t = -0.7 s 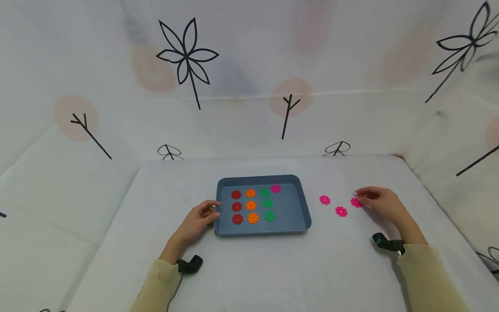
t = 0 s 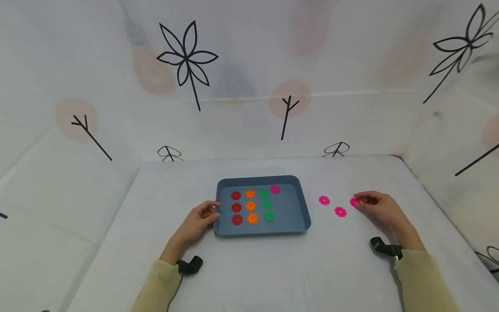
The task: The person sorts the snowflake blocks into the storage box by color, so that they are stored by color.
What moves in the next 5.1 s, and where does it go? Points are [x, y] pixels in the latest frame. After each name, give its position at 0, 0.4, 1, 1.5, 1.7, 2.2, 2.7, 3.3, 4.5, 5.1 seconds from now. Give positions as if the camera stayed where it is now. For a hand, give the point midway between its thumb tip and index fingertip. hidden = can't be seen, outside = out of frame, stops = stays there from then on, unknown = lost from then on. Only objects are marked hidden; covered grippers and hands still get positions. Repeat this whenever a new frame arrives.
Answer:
pink snowflake block: [355, 202] [356, 202] [360, 202] [363, 202] [362, 202] [358, 205] [356, 200] [341, 193] [300, 186] [287, 186]
right hand: [364, 202] [363, 202] [363, 203] [364, 203] [363, 204] [364, 200] [364, 195] [349, 190] [307, 182] [294, 183]

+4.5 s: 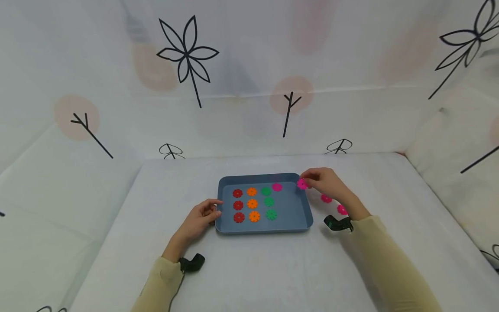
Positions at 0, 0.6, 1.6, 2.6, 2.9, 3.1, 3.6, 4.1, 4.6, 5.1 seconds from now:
pink snowflake block: [302, 184] [289, 184] [278, 188] [278, 195] stops
right hand: [310, 180] [296, 181] [286, 185] [286, 190] [285, 190] [285, 190] [287, 182] [314, 177] [342, 191] [337, 198]

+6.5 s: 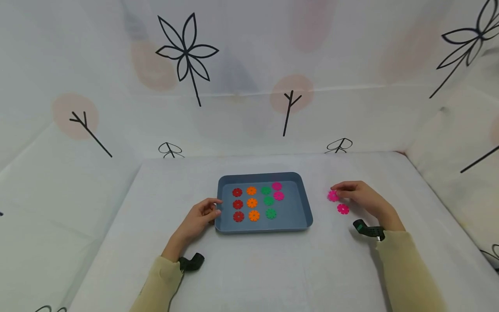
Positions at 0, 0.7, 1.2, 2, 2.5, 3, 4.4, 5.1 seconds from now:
pink snowflake block: [333, 196] [339, 191] [331, 186] [300, 186] [285, 193] [283, 196] [282, 203] [281, 206]
right hand: [342, 192] [348, 186] [341, 182] [309, 184] [293, 191] [291, 191] [289, 198] [289, 197]

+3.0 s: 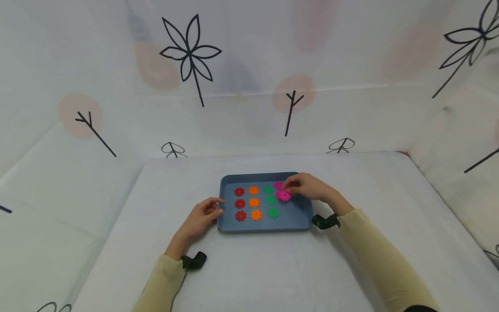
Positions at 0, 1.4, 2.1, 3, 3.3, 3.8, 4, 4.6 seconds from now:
right hand: [293, 191] [291, 198] [291, 197] [333, 190] [345, 200] [349, 207] stops

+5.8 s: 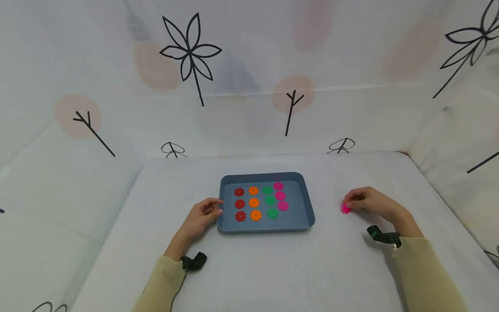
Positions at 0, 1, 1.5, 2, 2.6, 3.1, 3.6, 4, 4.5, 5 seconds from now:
pink snowflake block: [346, 207] [341, 203] [334, 201] [324, 199] [304, 196] [285, 199] [282, 205] [284, 210] [284, 213] [286, 216]
right hand: [353, 206] [352, 199] [345, 198] [334, 196] [313, 193] [292, 194] [289, 201] [290, 205] stops

